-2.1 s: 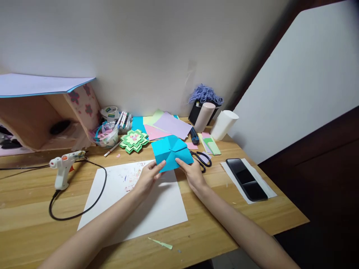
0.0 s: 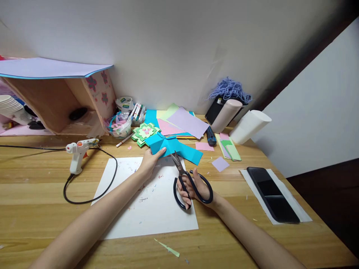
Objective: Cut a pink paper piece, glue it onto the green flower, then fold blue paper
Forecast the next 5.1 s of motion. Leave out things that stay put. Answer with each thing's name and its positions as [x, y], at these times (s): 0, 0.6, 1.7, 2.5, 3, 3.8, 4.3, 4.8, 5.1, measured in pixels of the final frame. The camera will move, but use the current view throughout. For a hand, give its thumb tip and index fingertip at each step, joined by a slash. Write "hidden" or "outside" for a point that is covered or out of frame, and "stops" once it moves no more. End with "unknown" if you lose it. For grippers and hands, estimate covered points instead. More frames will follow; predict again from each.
creased blue paper square: [163, 144] [165, 144] [166, 146] [166, 146] [167, 147] [168, 148] stops
left hand: [166, 149]/[166, 145] [166, 149]/[165, 145] [167, 151]/[167, 146] [167, 151]/[167, 145] [168, 152]/[167, 144] [170, 153]/[169, 146] [169, 153]/[170, 148] [170, 154]/[171, 148] [171, 155]/[172, 150]

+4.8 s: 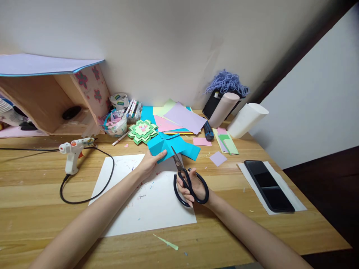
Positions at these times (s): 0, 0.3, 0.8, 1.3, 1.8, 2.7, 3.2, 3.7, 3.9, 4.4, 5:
creased blue paper square: [166, 146] [166, 146] [167, 146] [167, 146] [167, 146] [167, 147] [168, 147] [169, 146] [166, 142] [170, 189] [170, 170]
black-handled scissors: [183, 173] [183, 172] [183, 171] [183, 169] [183, 169] [184, 170] [186, 170] [189, 169] [195, 165] [203, 157] [209, 155]
left hand: [166, 151]/[168, 145] [167, 152]/[169, 147] [169, 153]/[171, 148] [168, 153]/[170, 148] [169, 154]/[170, 148] [169, 155]/[170, 145] [170, 156]/[171, 148] [167, 152]/[169, 150] [163, 147]/[163, 146] [163, 189]/[156, 191] [171, 159]/[164, 163]
right hand: [192, 165]/[181, 184] [194, 164]/[180, 183] [194, 163]/[180, 182] [192, 163]/[180, 181] [192, 163]/[181, 181] [194, 163]/[181, 182] [193, 161]/[184, 181] [200, 161]/[187, 181] [215, 157]/[192, 176] [188, 164]/[190, 166] [191, 161]/[196, 160]

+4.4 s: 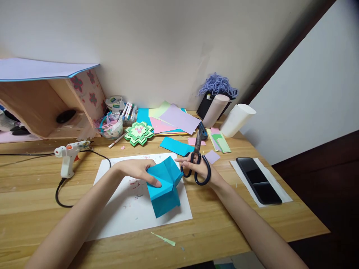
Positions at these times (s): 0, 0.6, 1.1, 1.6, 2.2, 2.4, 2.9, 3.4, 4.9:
creased blue paper square: [165, 187] [166, 169] [174, 166] [174, 153] [150, 140] [147, 141] [152, 143] [155, 144] [153, 147]
black-handled scissors: [196, 155] [201, 154] [201, 156] [201, 160] [181, 172] [179, 175] stops
left hand: [159, 187]/[152, 189] [166, 159]/[160, 163] [168, 152]/[166, 139] [184, 167]/[180, 167] [154, 145]/[144, 154] [152, 145]/[145, 155] [161, 147]/[158, 160] [161, 148]/[161, 161] [160, 151]/[160, 162]
right hand: [182, 163]/[185, 165] [185, 160]/[190, 159] [184, 161]/[192, 160] [188, 157]/[194, 157] [195, 166]/[177, 187] [194, 170]/[179, 192] [178, 187]/[180, 187] [193, 174]/[179, 190] [186, 176]/[179, 190]

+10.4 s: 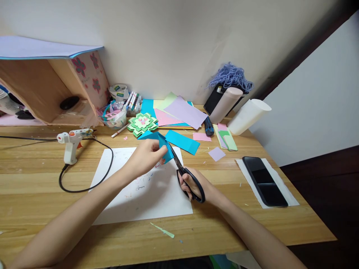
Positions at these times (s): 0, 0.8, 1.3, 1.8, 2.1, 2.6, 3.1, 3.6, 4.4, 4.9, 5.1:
creased blue paper square: [160, 142] [161, 143] [162, 142] [161, 132] [164, 160] [167, 165] [193, 141] [182, 144] [178, 144] [160, 130] [161, 131]
black-handled scissors: [182, 171] [183, 170] [183, 168] [184, 172] [209, 151] [204, 153] [211, 155] [203, 157] [209, 155] [184, 169] [182, 170]
left hand: [166, 149]/[167, 160] [166, 151]/[166, 162] [166, 147]/[162, 160] [160, 132]/[160, 137] [158, 152]/[155, 154] [165, 145]/[165, 146] [188, 164]/[191, 172] [178, 152]/[177, 156] [181, 156]/[180, 155] [166, 137]/[167, 132] [165, 137]/[168, 133]
right hand: [183, 175]/[182, 183] [186, 174]/[182, 182] [182, 172]/[183, 180] [200, 180]/[180, 186] [194, 150]/[195, 159] [185, 162]/[194, 159] [197, 150]/[201, 151] [186, 157]/[189, 153] [189, 154]/[198, 157] [198, 165]/[175, 180] [199, 166]/[175, 184]

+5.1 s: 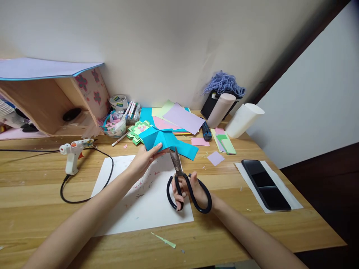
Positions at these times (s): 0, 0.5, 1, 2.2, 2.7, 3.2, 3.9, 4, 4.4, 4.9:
creased blue paper square: [159, 138] [160, 142] [161, 143] [163, 144] [165, 145] [166, 145] [167, 147] [167, 147] [169, 149] [170, 149]
left hand: [163, 144]/[166, 141] [166, 147]/[167, 142] [165, 147]/[167, 142] [168, 149]/[170, 144] [169, 151]/[171, 147] [170, 151]/[172, 143] [171, 153]/[174, 145] [171, 153]/[175, 145] [172, 155]/[176, 148] [173, 157]/[176, 150]

